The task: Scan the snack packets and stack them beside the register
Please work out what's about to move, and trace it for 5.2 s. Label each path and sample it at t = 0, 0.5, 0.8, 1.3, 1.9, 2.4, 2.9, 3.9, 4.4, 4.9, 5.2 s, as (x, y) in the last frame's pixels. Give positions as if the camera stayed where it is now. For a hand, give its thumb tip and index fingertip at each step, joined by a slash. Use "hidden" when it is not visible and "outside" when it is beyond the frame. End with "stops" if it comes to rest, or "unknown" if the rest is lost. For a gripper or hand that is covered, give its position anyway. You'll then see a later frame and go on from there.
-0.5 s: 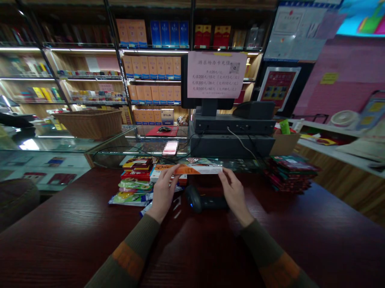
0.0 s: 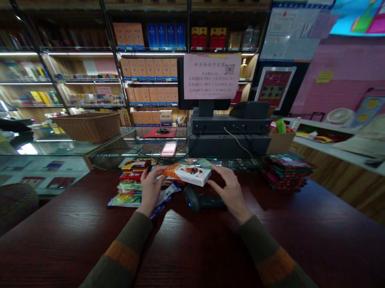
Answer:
orange and white snack box: (187, 174) (187, 176) (188, 173) (184, 174) (176, 171) (172, 171) (172, 173) (171, 172) (171, 173) (180, 173) (188, 177)
black handheld barcode scanner: (199, 200) (199, 200) (199, 200) (199, 200) (198, 201) (198, 199) (201, 202) (197, 210) (197, 207) (200, 206) (200, 206)
left hand: (166, 175)/(166, 169) (166, 176)/(167, 171) (174, 177)/(175, 165) (180, 181)/(187, 176) (166, 177)/(171, 172) (165, 177)/(168, 172) (165, 179)/(168, 175) (165, 178)/(168, 174) (165, 178)/(168, 175) (171, 179)/(175, 175) (181, 183)/(186, 180)
right hand: (210, 180)/(210, 167) (211, 181)/(208, 177) (212, 180)/(207, 177) (204, 181)/(199, 178) (202, 212)/(199, 192) (206, 206)/(202, 193) (208, 211)/(201, 195) (205, 220)/(198, 201) (202, 220)/(199, 197) (210, 184)/(207, 175) (211, 180)/(208, 174)

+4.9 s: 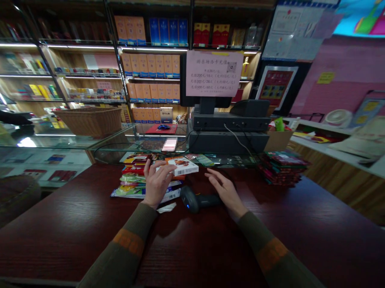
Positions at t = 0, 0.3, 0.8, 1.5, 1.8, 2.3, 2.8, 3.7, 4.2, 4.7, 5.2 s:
orange and white snack box: (180, 166) (189, 170) (199, 171) (232, 175) (241, 176) (242, 171) (239, 173) (241, 174) (244, 174) stops
left hand: (172, 172)/(176, 168) (182, 176)/(187, 172) (197, 183)/(204, 180) (211, 172)/(210, 163) (222, 176)/(224, 168) (225, 172)/(225, 167) (226, 175)/(223, 169) (229, 179)/(229, 172) (236, 189)/(227, 173) (227, 188)/(223, 177) (231, 188)/(228, 173)
right hand: (210, 177)/(206, 169) (211, 173)/(208, 169) (219, 174)/(216, 174) (257, 177)/(251, 174) (263, 175)/(258, 173) (262, 168)/(260, 173) (260, 175)/(255, 173) (256, 186)/(249, 173) (251, 187)/(246, 177) stops

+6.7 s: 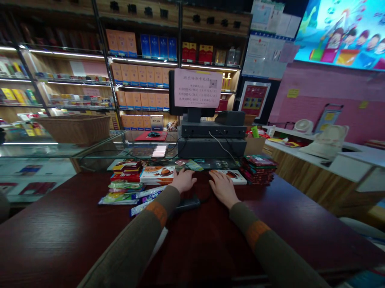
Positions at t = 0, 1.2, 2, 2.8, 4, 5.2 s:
orange and white snack box: (158, 173) (158, 173) (159, 172) (163, 173) stops
left hand: (196, 179)/(196, 174) (151, 177)/(153, 171) (147, 178)/(145, 172) (147, 177)/(148, 168) (159, 178)/(160, 173) (158, 176)/(160, 171)
right hand: (211, 180)/(209, 173) (179, 179)/(177, 173) (173, 180)/(172, 172) (181, 178)/(180, 170) (179, 178)/(176, 168) (181, 175)/(178, 171)

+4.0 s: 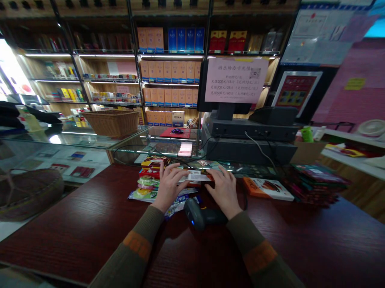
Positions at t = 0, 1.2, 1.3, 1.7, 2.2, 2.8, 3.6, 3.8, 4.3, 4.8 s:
orange and white snack box: (194, 174) (196, 176) (195, 176) (188, 176) stops
black handheld barcode scanner: (200, 214) (200, 214) (200, 214) (200, 214) (200, 214) (200, 212) (212, 198) (211, 198) (211, 199) (214, 202)
left hand: (189, 180)/(190, 175) (187, 178)/(189, 173) (186, 178)/(189, 172) (178, 177)/(181, 171) (179, 182)/(182, 178) stops
right hand: (209, 182)/(206, 171) (213, 180)/(209, 175) (212, 181)/(208, 173) (216, 188)/(210, 180) (208, 208)/(204, 200) (208, 225)/(203, 208) (218, 212)/(215, 197) (218, 212)/(215, 197) (217, 212)/(214, 197) (221, 216)/(217, 199)

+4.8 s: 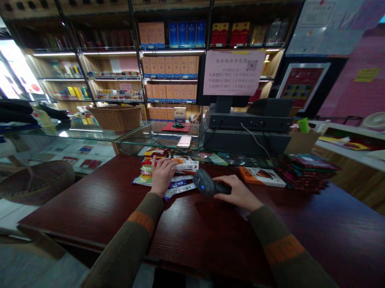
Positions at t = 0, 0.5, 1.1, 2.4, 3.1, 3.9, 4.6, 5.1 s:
orange and white snack box: (184, 164) (185, 164) (185, 165) (199, 168) (204, 169) (207, 163) (220, 163) (241, 167)
black handheld barcode scanner: (209, 185) (212, 184) (206, 191) (215, 191) stops
left hand: (175, 168)/(179, 164) (176, 168)/(179, 164) (176, 168)/(179, 164) (184, 170)/(187, 166) (188, 170)/(187, 165) (185, 164)/(187, 159) (200, 168)/(199, 161) (223, 170)/(222, 168)
right hand: (214, 196)/(212, 182) (216, 196)/(213, 182) (209, 203)/(207, 186) (220, 179)/(219, 165) (225, 172)/(224, 165) (227, 170)/(226, 162) (238, 172)/(239, 162) (262, 177)/(261, 170)

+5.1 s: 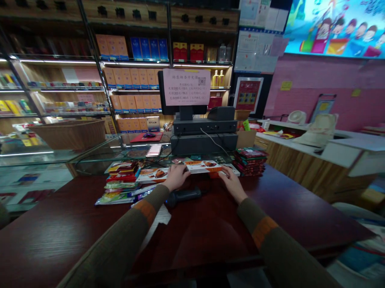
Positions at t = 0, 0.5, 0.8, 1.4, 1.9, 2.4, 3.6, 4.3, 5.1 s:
orange and white snack box: (203, 166) (218, 169) (220, 169) stops
left hand: (189, 172)/(188, 171) (204, 174)/(202, 174) (207, 176)/(206, 173) (209, 175)/(206, 167) (205, 177)/(207, 161) (206, 180)/(207, 162) (182, 175)/(185, 162) (146, 178)/(152, 167) (137, 182)/(135, 177)
right hand: (219, 172)/(219, 166) (232, 175)/(232, 168) (233, 177)/(234, 169) (238, 178)/(237, 169) (237, 180)/(233, 166) (237, 180)/(234, 167) (220, 179)/(213, 168) (194, 175)/(186, 167) (177, 175)/(171, 171)

